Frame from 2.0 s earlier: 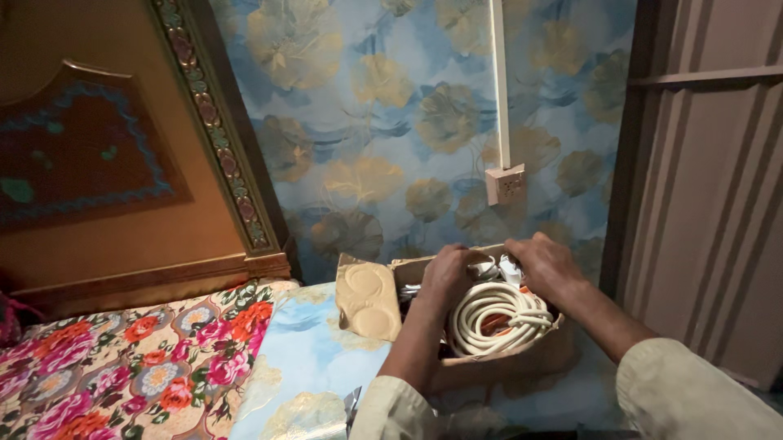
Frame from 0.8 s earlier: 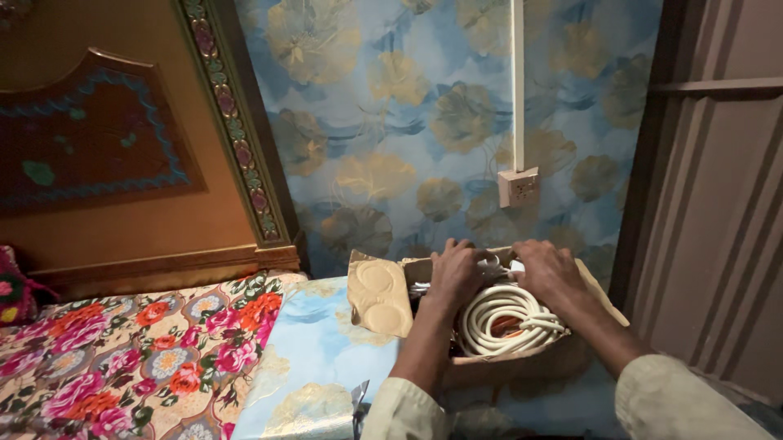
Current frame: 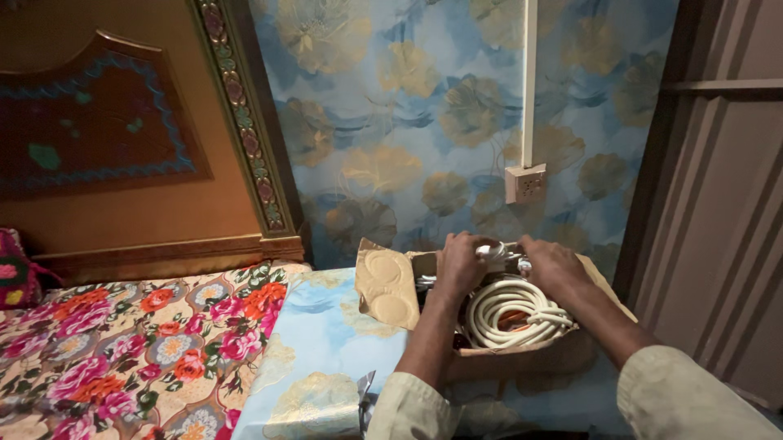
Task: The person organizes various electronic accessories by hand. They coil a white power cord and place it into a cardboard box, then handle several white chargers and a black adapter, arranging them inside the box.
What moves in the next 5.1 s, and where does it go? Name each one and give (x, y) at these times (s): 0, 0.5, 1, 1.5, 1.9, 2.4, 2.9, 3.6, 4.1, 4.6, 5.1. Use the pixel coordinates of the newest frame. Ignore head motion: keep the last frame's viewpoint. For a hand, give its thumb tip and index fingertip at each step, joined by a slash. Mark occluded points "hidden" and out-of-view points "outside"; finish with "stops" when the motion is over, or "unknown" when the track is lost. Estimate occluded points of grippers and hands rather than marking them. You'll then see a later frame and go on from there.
white charger with attached cable: (494, 254) (499, 248) (510, 248) (509, 246) (507, 241) (507, 238) (503, 228) (513, 229) (523, 221) (531, 216) (540, 210)
left hand: (482, 262)/(496, 243) (496, 258)/(500, 233) (503, 245)/(509, 232) (506, 241)/(501, 232) (508, 236)/(506, 228) (511, 246)/(502, 228) (499, 230)/(496, 223) (506, 235)/(494, 234) (486, 218)/(455, 197) (455, 203)/(461, 194) (455, 237)/(458, 225)
right hand: (525, 277)/(524, 252) (517, 260)/(518, 238) (517, 257)/(516, 232) (521, 255)/(515, 217) (519, 248)/(514, 223) (523, 245)/(528, 208) (510, 235)/(506, 232) (527, 232)/(529, 224) (538, 220)/(536, 215) (541, 220)/(549, 210) (551, 218)/(561, 205)

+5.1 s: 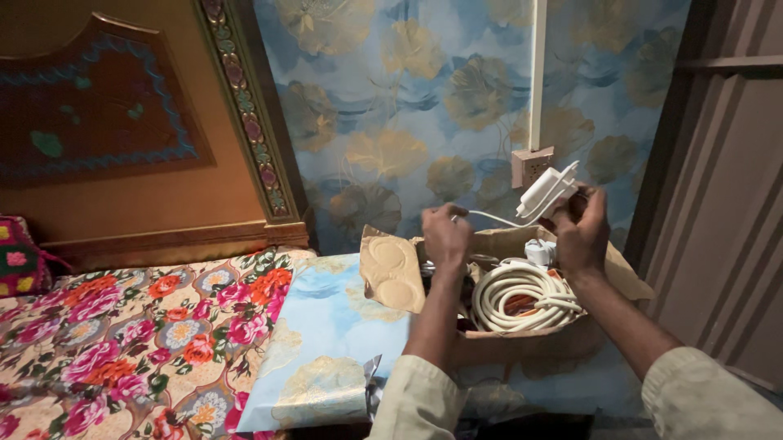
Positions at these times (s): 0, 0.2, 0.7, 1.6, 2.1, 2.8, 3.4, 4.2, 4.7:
white charger with attached cable: (547, 194) (543, 196) (527, 204) (536, 201) (538, 204) (536, 200) (553, 169) (551, 186) (549, 222)
left hand: (459, 222)/(462, 210) (476, 225)/(471, 191) (506, 213)/(500, 215) (517, 218)/(512, 204) (501, 200)/(509, 210) (524, 227)/(520, 239) (528, 219)/(520, 233) (531, 243)/(521, 237) (541, 279)/(521, 273)
right hand: (559, 202)/(570, 189) (554, 202)/(567, 191) (537, 208)/(550, 194) (545, 201)/(553, 181) (547, 202)/(558, 185) (547, 198)/(556, 181) (570, 165)/(577, 146) (570, 177)/(570, 161) (556, 211)/(556, 189)

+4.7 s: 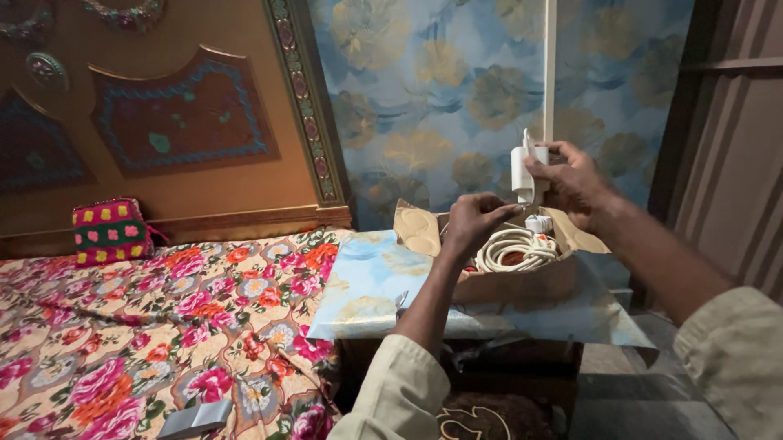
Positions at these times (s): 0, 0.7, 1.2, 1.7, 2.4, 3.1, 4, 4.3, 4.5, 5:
white charger with attached cable: (527, 170) (540, 162) (552, 160) (546, 168) (543, 175) (529, 182) (529, 170) (532, 177) (534, 170) (538, 162)
left hand: (518, 209)/(507, 210) (505, 204)/(503, 202) (518, 202)/(517, 203) (514, 211)/(513, 214) (532, 211)/(524, 220) (513, 165)/(507, 154) (521, 193)/(522, 156) (524, 192)/(520, 163) (518, 193)/(510, 189) (509, 205)/(505, 202)
right hand: (530, 160)/(536, 149) (548, 154)/(543, 146) (563, 133)/(565, 141) (547, 128)/(542, 140) (539, 133)/(540, 150) (531, 139)/(519, 153) (525, 146)/(520, 161) (531, 141)/(524, 155) (542, 131)/(532, 144) (548, 123)/(537, 135)

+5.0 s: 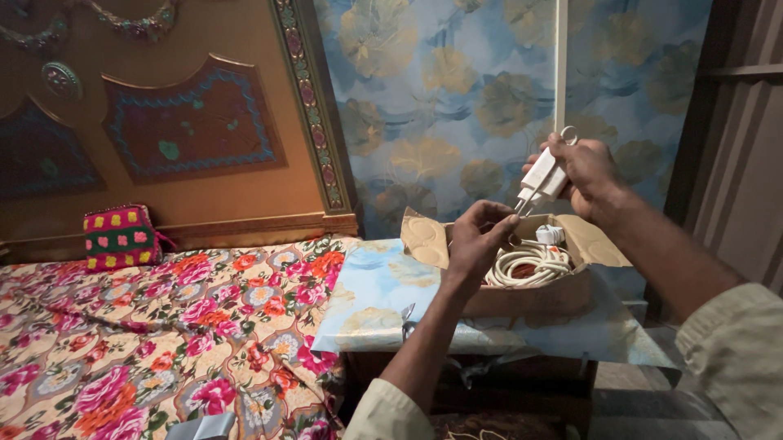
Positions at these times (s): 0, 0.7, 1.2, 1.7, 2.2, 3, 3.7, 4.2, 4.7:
white charger with attached cable: (544, 175) (546, 208) (533, 228) (531, 243) (524, 233) (528, 228) (520, 204) (502, 185) (497, 176)
left hand: (516, 218)/(511, 214) (526, 236)/(520, 228) (496, 207)/(494, 200) (514, 186)/(499, 195) (522, 187)/(513, 186) (516, 169)/(517, 173) (513, 148)/(517, 142) (491, 150)/(496, 147) (487, 154)/(488, 149)
right hand: (555, 135)/(544, 147) (538, 176)/(529, 189) (515, 206)/(515, 214) (512, 220)/(512, 232) (518, 203)/(521, 218) (521, 208)/(518, 201) (506, 195)/(505, 184) (487, 184)/(496, 171) (485, 175)/(494, 151)

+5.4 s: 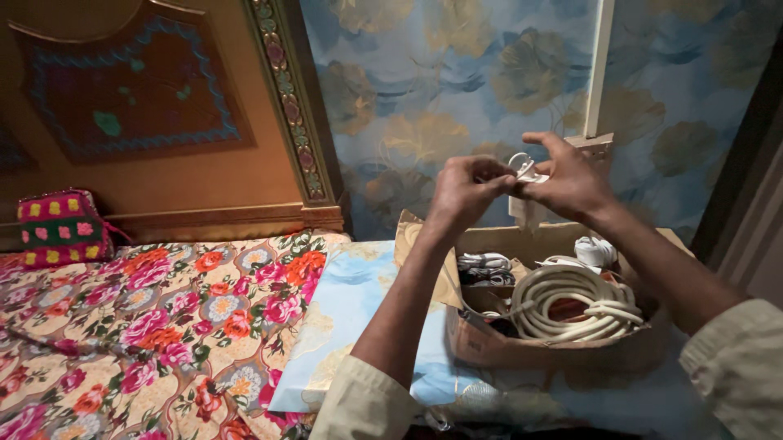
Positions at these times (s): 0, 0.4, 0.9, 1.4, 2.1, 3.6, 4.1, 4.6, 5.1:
white charger with attached cable: (527, 196) (527, 209) (532, 220) (522, 199) (508, 184) (530, 163) (535, 180) (548, 210) (537, 240)
left hand: (510, 181)/(506, 173) (504, 186)/(509, 177) (510, 202)/(519, 189) (506, 185)/(513, 184) (494, 176)/(499, 175) (509, 212)/(511, 220) (518, 219)/(520, 227) (532, 235)/(509, 237) (509, 234)/(508, 225)
right hand: (509, 188)/(525, 136) (515, 197)/(514, 158) (514, 216)/(508, 154) (517, 180)/(529, 146) (510, 175)/(507, 165) (542, 151)/(534, 145) (550, 168)/(539, 171) (549, 199)/(541, 209) (542, 235)/(529, 234)

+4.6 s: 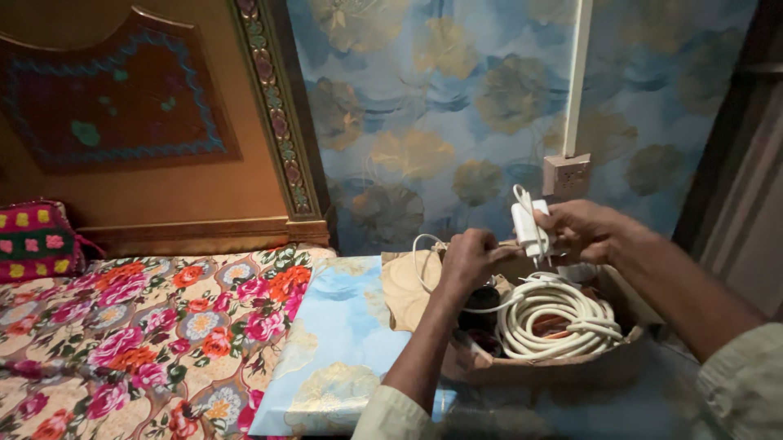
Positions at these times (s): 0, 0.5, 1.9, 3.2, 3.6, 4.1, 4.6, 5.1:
white charger with attached cable: (531, 226) (520, 255) (531, 206) (526, 234) (523, 243) (526, 246) (557, 208) (555, 212)
left hand: (516, 250)/(494, 252) (493, 249)/(492, 240) (525, 249)/(526, 231) (505, 216)/(489, 212) (504, 197)/(495, 206) (507, 176)/(508, 184) (574, 231)/(551, 201) (544, 259)/(548, 253)
right hand: (531, 215)/(524, 224) (525, 250)/(513, 249) (538, 197)/(536, 197) (526, 225)/(517, 229) (525, 239)/(521, 241) (524, 243)/(523, 234) (563, 199)/(544, 204) (557, 212)/(556, 203)

